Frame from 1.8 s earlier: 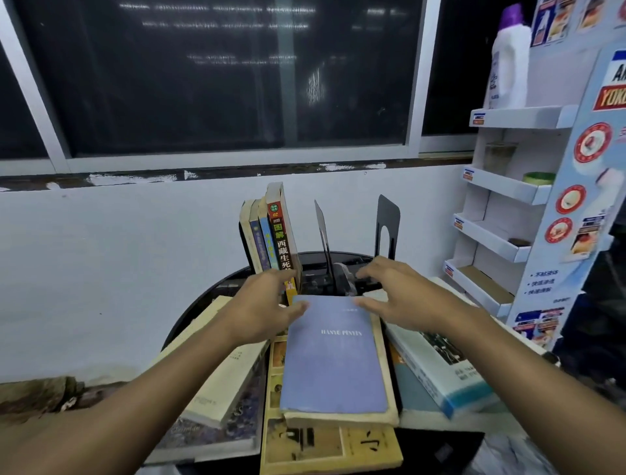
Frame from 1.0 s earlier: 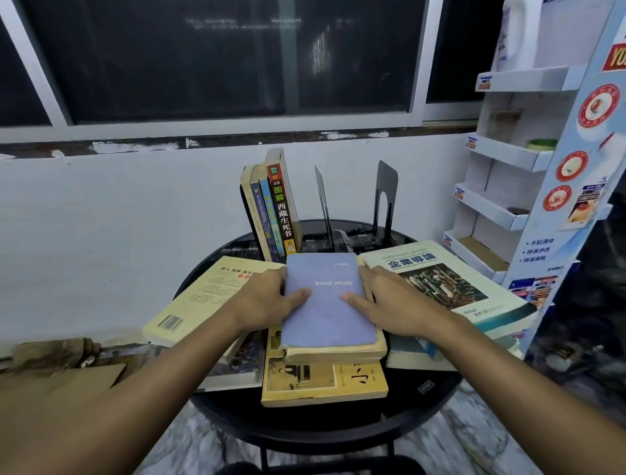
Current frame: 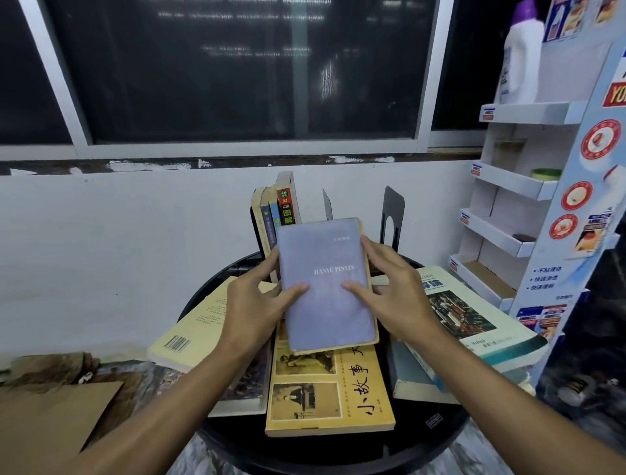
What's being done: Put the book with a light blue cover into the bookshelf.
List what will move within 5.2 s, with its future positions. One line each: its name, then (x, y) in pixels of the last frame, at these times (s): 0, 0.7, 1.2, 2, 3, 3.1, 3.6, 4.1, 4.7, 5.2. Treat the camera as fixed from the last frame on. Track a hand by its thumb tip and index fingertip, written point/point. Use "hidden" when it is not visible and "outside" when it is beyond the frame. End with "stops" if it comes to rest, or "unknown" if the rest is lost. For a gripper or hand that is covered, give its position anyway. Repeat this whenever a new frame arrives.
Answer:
light blue book: (327, 285) (326, 283) (328, 291) (365, 287) (361, 262) (355, 253) (329, 223) (313, 224) (309, 234) (309, 236)
left hand: (307, 285)/(279, 242) (304, 303)/(294, 251) (310, 327)/(310, 273) (384, 328)/(335, 257) (325, 271)/(318, 225) (308, 251)/(301, 207) (289, 216)/(283, 175) stops
right hand: (346, 283)/(361, 232) (343, 292)/(378, 226) (311, 308)/(350, 241) (364, 293)/(380, 267) (365, 231)/(394, 238) (359, 222)/(387, 230) (328, 194)/(355, 203) (309, 197)/(330, 204) (300, 208)/(318, 212) (295, 212)/(317, 210)

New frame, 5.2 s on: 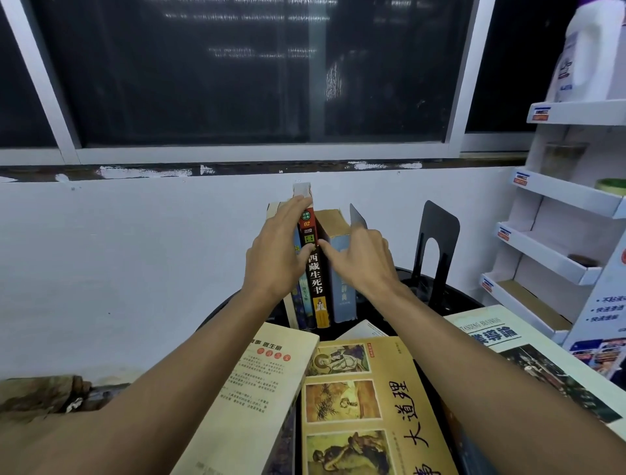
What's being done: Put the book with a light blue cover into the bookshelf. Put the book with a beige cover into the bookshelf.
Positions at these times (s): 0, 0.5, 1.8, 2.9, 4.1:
beige book: (249, 402) (249, 402) (226, 421) (245, 411) (244, 387)
left hand: (314, 243)/(306, 196) (315, 243)/(308, 197) (237, 358)/(236, 335) (222, 368)/(202, 340) (227, 322)/(217, 273)
right hand: (320, 237)/(347, 233) (336, 250)/(330, 222) (291, 364)/(311, 344) (284, 347)/(300, 337) (292, 316)/(315, 286)

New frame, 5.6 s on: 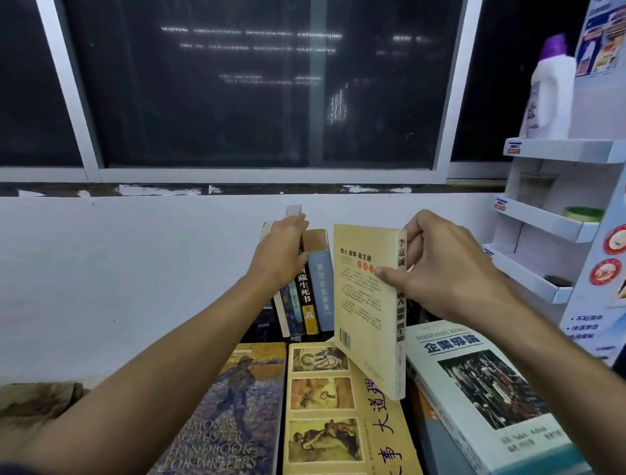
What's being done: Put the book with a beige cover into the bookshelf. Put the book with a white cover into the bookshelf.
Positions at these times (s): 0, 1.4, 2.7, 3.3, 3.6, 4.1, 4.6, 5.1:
beige book: (370, 306) (335, 268) (332, 273) (351, 268) stops
white book with teal stripe: (484, 392) (484, 392) (484, 392) (484, 392) (484, 392) (517, 404) (517, 397) (503, 388)
left hand: (308, 254)/(307, 226) (298, 251)/(307, 218) (300, 251)/(307, 217) (315, 252)/(314, 223) (363, 306)/(360, 282) (430, 374)/(404, 383) (449, 358)/(423, 354) (433, 342)/(411, 337)
right hand: (378, 267)/(405, 249) (335, 262)/(348, 253) (337, 269)/(325, 232) (351, 268)/(341, 236) (413, 293)/(410, 271) (503, 365)/(520, 364) (514, 370)/(525, 365) (502, 341)/(506, 351)

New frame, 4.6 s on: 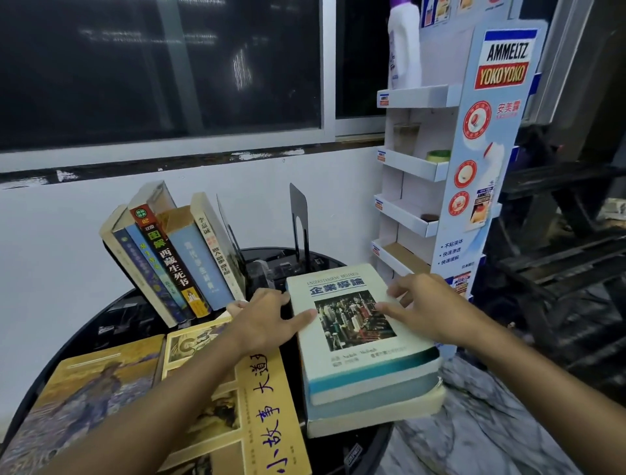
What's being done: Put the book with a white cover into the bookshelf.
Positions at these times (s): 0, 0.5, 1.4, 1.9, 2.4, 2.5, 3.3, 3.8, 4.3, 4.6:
white book with teal stripe: (358, 328) (356, 329) (354, 307) (341, 262) (341, 263) (342, 264) (360, 277) (359, 277) (333, 265) (295, 250)
left hand: (319, 307)/(307, 308) (310, 296)/(299, 295) (309, 278)/(295, 259) (297, 250)/(282, 206) (311, 261)/(307, 223) (315, 264)/(313, 225) (367, 345)/(344, 274) (371, 346)/(342, 280) (253, 253)/(238, 216) (219, 231)/(199, 188)
right hand: (376, 303)/(388, 296) (369, 280)/(379, 287) (368, 263)/(374, 243) (378, 228)/(391, 197) (358, 228)/(383, 215) (335, 235)/(363, 218) (351, 234)/(374, 203) (355, 225)/(377, 209) (336, 203)/(356, 187) (296, 192)/(313, 184)

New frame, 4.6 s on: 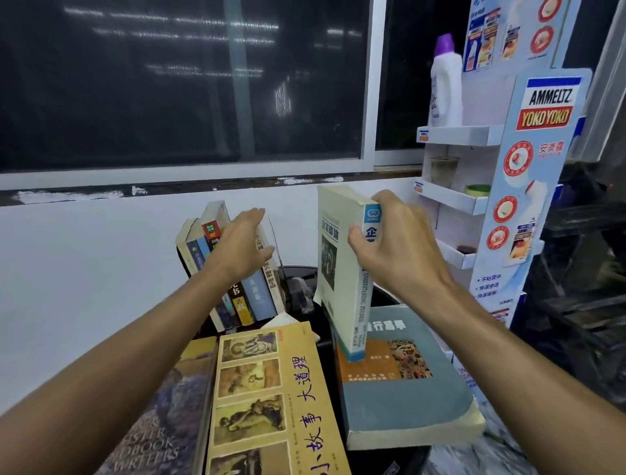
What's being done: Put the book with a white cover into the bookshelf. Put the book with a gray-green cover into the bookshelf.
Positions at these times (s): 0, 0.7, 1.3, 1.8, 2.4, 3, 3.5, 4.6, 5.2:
white book with teal stripe: (346, 269) (288, 250) (276, 249) (271, 250) (271, 251) (273, 251) (292, 244) stops
gray-green book with orange band: (401, 372) (401, 372) (401, 372) (401, 372) (401, 372) (401, 372) (401, 372) (407, 362) (409, 359)
left hand: (274, 248)/(259, 209) (254, 251)/(253, 244) (254, 250)/(253, 236) (255, 250)/(252, 231) (254, 249)/(252, 233) (257, 249)/(254, 230) (296, 286)/(287, 254) (358, 328)/(338, 334) (356, 327)/(350, 320)
right hand: (353, 219)/(367, 213) (303, 219)/(312, 215) (288, 225)/(297, 220) (274, 226)/(275, 208) (288, 257)/(275, 211) (288, 259)/(276, 209) (327, 282)/(321, 249) (403, 329)/(404, 332) (404, 314)/(408, 312)

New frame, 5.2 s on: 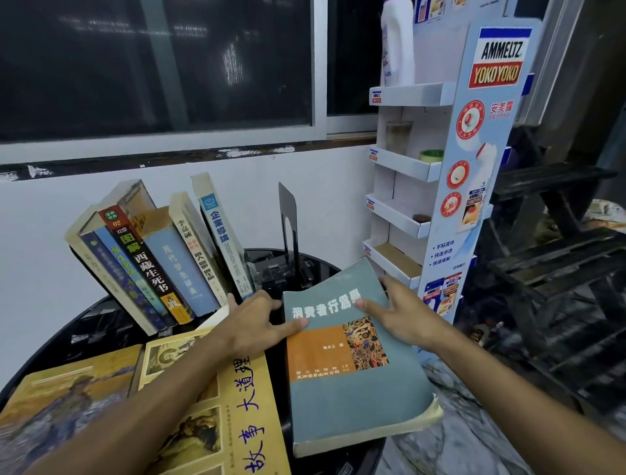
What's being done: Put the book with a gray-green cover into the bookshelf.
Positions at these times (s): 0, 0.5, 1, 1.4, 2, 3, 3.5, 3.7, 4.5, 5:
gray-green book with orange band: (354, 360) (344, 308) (325, 287) (320, 287) (312, 302) (327, 302) (314, 299) (303, 290) (254, 231) (242, 225)
left hand: (306, 316)/(301, 306) (295, 283)/(274, 227) (278, 277)/(247, 212) (288, 289)/(273, 231) (293, 314)/(294, 271) (340, 343)/(308, 280) (266, 274)/(260, 233) (230, 245)/(224, 197) (217, 219)/(213, 204) (215, 219)/(208, 197)
right hand: (357, 296)/(360, 293) (363, 254)/(374, 230) (355, 249)/(373, 217) (351, 249)/(382, 219) (273, 282)/(315, 215) (317, 252)/(350, 240) (309, 236)/(341, 232) (295, 229)/(326, 226) (239, 183)/(265, 177) (228, 190)/(254, 181)

